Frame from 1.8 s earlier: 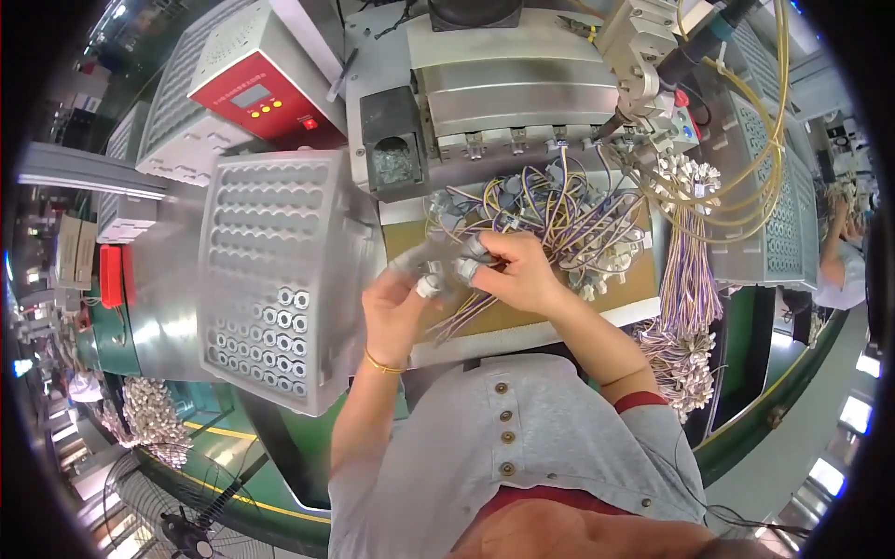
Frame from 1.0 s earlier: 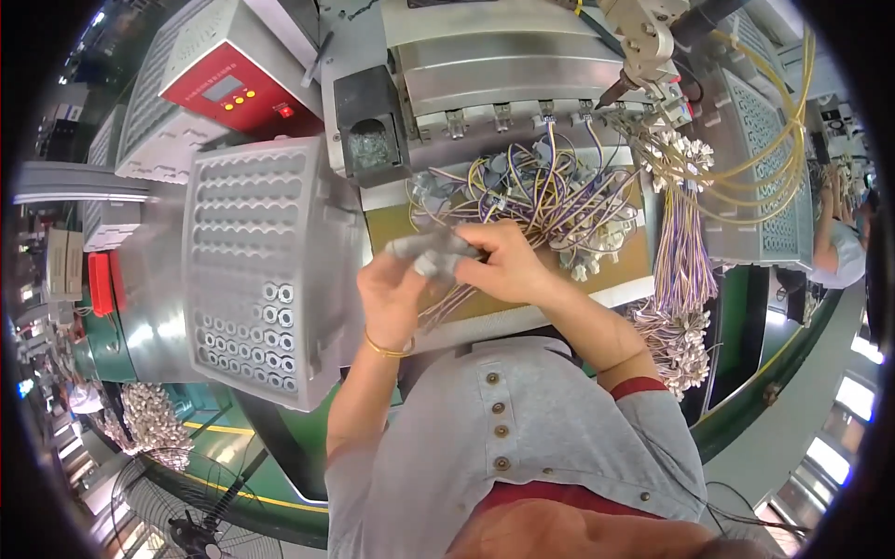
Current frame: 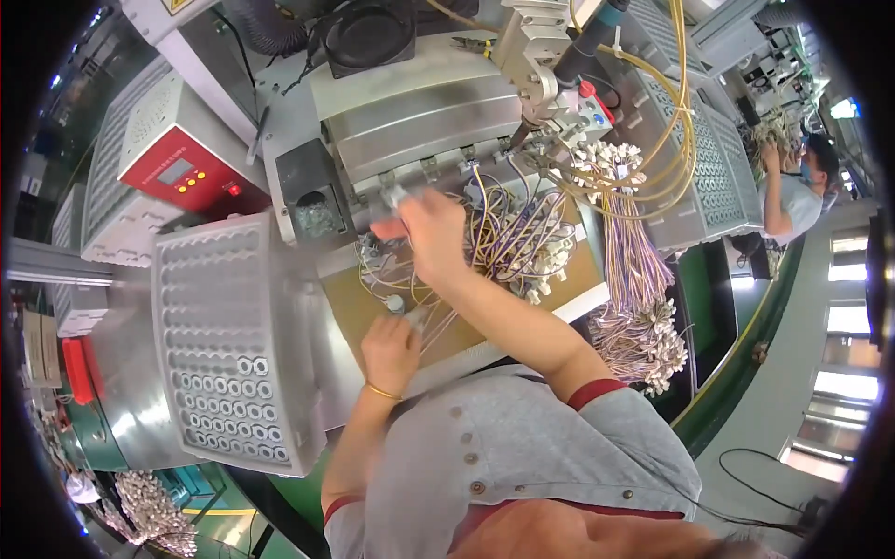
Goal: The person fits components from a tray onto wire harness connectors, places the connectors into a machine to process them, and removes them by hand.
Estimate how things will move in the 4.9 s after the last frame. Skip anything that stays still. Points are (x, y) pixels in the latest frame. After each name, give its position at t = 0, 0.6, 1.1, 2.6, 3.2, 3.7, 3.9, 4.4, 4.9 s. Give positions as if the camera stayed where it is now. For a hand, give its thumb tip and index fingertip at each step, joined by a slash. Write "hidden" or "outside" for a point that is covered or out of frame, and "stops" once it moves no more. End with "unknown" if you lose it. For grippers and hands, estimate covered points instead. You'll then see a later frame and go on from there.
purple and yellow wire lead: hidden (425, 320) (416, 298) (442, 299) (447, 268) (461, 215) (459, 208) (445, 216) (445, 216)
small round metal component: hidden hidden hidden (402, 317) (423, 273) (444, 193) (440, 187) (429, 168) (429, 168)
left hand: (414, 331)/(416, 314) (387, 333)/(390, 317) (292, 351)/(281, 332) (407, 328)/(394, 296) (420, 309)/(414, 280) (438, 332)/(439, 316) (407, 350)/(412, 332) (373, 331)/(371, 316) (380, 338)/(369, 315)
right hand: (400, 201)/(411, 217) (431, 310)/(434, 302) (411, 310)/(405, 304) (424, 311)/(431, 303) (427, 278)/(426, 268) (457, 203)/(453, 207) (458, 198)/(453, 201) (443, 248)/(454, 247) (421, 321)/(425, 320)

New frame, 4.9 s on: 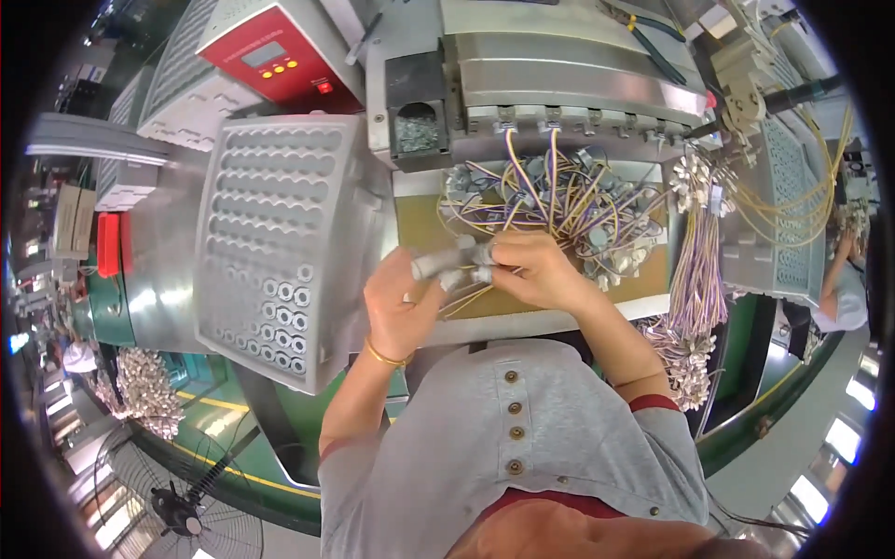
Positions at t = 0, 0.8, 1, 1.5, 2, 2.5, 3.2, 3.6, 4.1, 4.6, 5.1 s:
purple and yellow wire lead: (484, 267) (524, 241) (526, 249) (533, 253) (515, 249) (607, 180) (600, 170) stops
purple and yellow wire lead: hidden hidden hidden hidden hidden hidden hidden (474, 279) (508, 267) (524, 257) (534, 259)
small round metal component: hidden hidden (472, 251) (495, 255) (498, 240) (602, 152) (599, 121) stops
small round metal component: hidden hidden hidden hidden hidden hidden hidden hidden hidden (456, 256) (493, 261)
left hand: (448, 276)/(445, 249) (358, 257)/(349, 234) (466, 262)/(461, 229) (487, 273)/(484, 235) (472, 249)/(481, 225) (488, 262)/(496, 243) (431, 296)/(434, 274) (424, 294)/(433, 273) (222, 273)/(205, 272) (449, 268)/(443, 233) (482, 278)/(478, 239)
right hand: (496, 272)/(500, 273) (504, 244)/(504, 241) (503, 250)/(508, 249) (514, 255)/(527, 254) (502, 260)/(507, 249) (605, 162)/(601, 162) (615, 177)/(612, 175) (481, 284)/(484, 279) (516, 272)/(517, 267) (504, 259)/(507, 253) (512, 268)/(510, 258)

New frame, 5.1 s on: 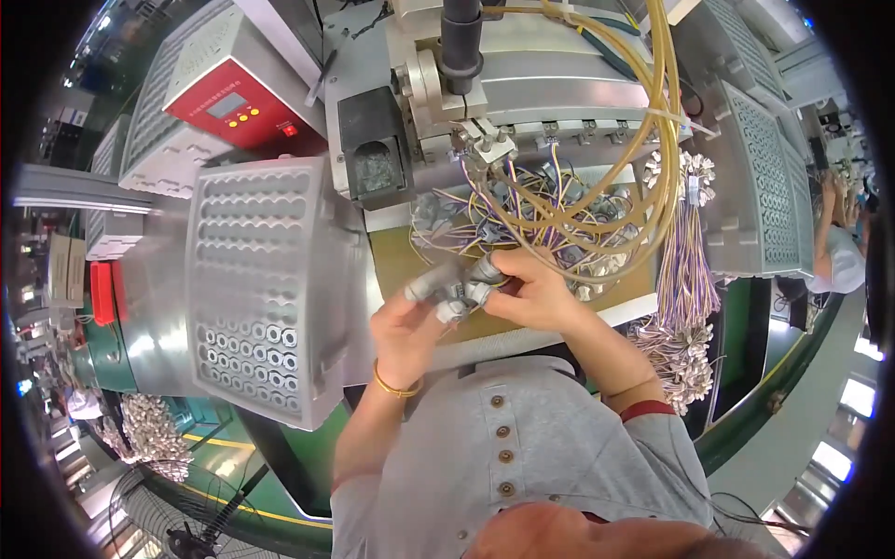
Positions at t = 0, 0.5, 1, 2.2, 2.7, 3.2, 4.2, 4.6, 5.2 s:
purple and yellow wire lead: (496, 284) (514, 278) (630, 202) (603, 163) (597, 169) (589, 175) stops
purple and yellow wire lead: hidden hidden hidden hidden (484, 296) (486, 285) (514, 291) (545, 263) (618, 180)
small round metal component: (456, 291) (476, 274) hidden (595, 140) (591, 134) stops
left hand: (454, 305)/(445, 268) (456, 276)/(464, 257) (513, 274)/(512, 241) (410, 324)/(415, 299) (396, 307)/(388, 296) (223, 318)/(207, 310) (478, 295)/(472, 262) (511, 269)/(517, 234) (505, 286)/(518, 258)
right hand: (482, 292)/(479, 282) (484, 287)/(482, 279) (611, 185)/(607, 185) (600, 149)/(592, 158) (493, 309)/(488, 295) (485, 288)/(479, 279) (500, 294)/(513, 287) (518, 265)/(512, 248) (623, 166)/(624, 173)

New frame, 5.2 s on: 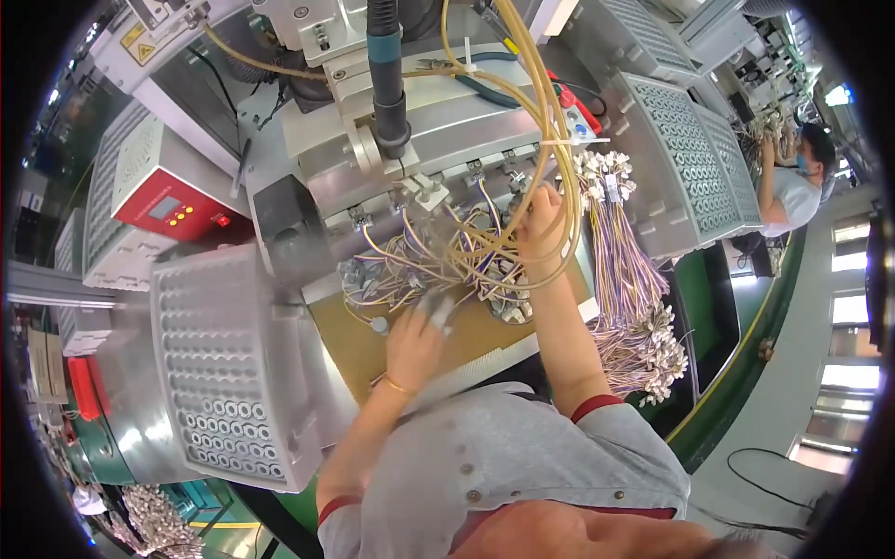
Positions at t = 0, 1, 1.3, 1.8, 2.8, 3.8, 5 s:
purple and yellow wire lead: (527, 203) hidden hidden hidden hidden (493, 211) (493, 211)
purple and yellow wire lead: hidden hidden (399, 344) (400, 341) (427, 341) (447, 338) (468, 320)
left hand: (440, 328)/(445, 301) (345, 371)/(346, 355) (308, 376)/(297, 364) (212, 407)/(205, 401) (414, 359)/(406, 326) (416, 359)/(402, 324) (419, 324)/(424, 306)
right hand: (529, 188)/(530, 195) (489, 267)/(488, 257) (407, 354)/(400, 342) (403, 350)/(405, 343) (436, 339)/(436, 329) (437, 336)/(452, 330) (447, 330)/(440, 321)

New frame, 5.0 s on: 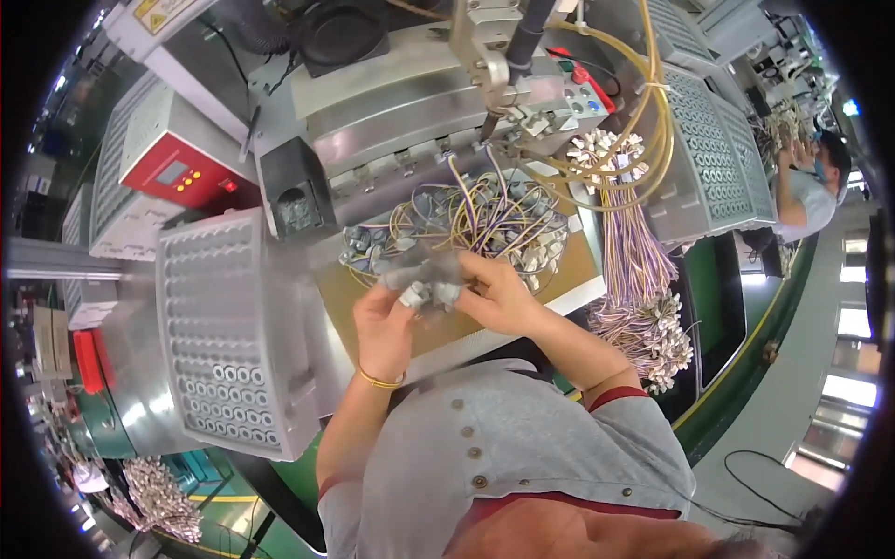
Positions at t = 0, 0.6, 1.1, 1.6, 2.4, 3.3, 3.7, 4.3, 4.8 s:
purple and yellow wire lead: (468, 284) (567, 173) (556, 158) (525, 202) (525, 202) (525, 202) (525, 202) hidden hidden
purple and yellow wire lead: hidden hidden hidden (408, 319) (378, 326) (378, 306) (395, 302) (383, 301) (399, 215)
small round metal component: hidden hidden hidden hidden hidden (334, 329) (352, 322) (349, 308) (377, 201)
left hand: (419, 289)/(424, 271) (470, 276)/(465, 243) (346, 327)/(337, 306) (370, 371)/(357, 344) (327, 354)/(317, 334) (350, 336)/(334, 306) (367, 334)/(352, 302) (343, 314)/(345, 295) (404, 342)/(401, 319)
right hand: (447, 296)/(441, 287) (567, 156)/(567, 165) (567, 129)/(557, 134) (468, 295)/(466, 284) (409, 325)/(406, 322) (383, 314)/(392, 304) (386, 315)/(388, 307) (377, 313)/(371, 303) (401, 208)/(405, 212)

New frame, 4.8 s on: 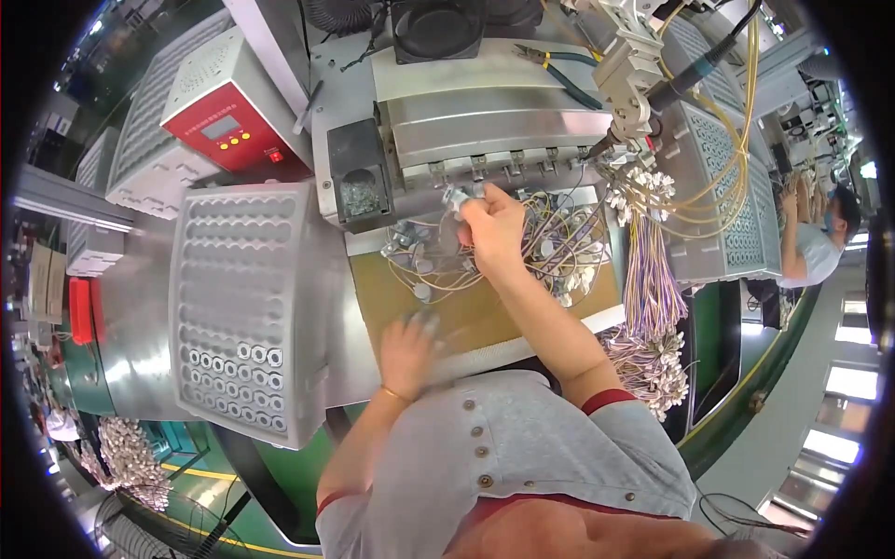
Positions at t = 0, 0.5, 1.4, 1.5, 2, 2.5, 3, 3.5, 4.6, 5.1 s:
purple and yellow wire lead: (443, 340) (447, 330) (430, 301) (426, 303) (436, 295) (457, 301) (454, 297) (504, 220) (477, 204) (477, 204)
small round metal component: (452, 196) (440, 181) (438, 171) stops
small round metal component: hidden hidden hidden hidden hidden (418, 310) (423, 298) (490, 195) (476, 164) (476, 164)
left hand: (431, 341)/(435, 317) (394, 349)/(391, 327) (252, 345)/(243, 327) (227, 358)/(214, 351) (336, 327)/(325, 298) (418, 323)/(406, 288) (414, 305)/(416, 285) (420, 301)/(419, 271) (424, 335)/(424, 321) (421, 325)/(418, 320)
right hand: (461, 208)/(465, 212) (459, 182)/(453, 191) (438, 312)/(439, 301) (433, 310)/(434, 299) (439, 304)/(447, 299) (436, 310)/(445, 302) (433, 310)/(440, 305) (499, 209)/(506, 218) (446, 339)/(450, 331) (438, 332)/(447, 328)

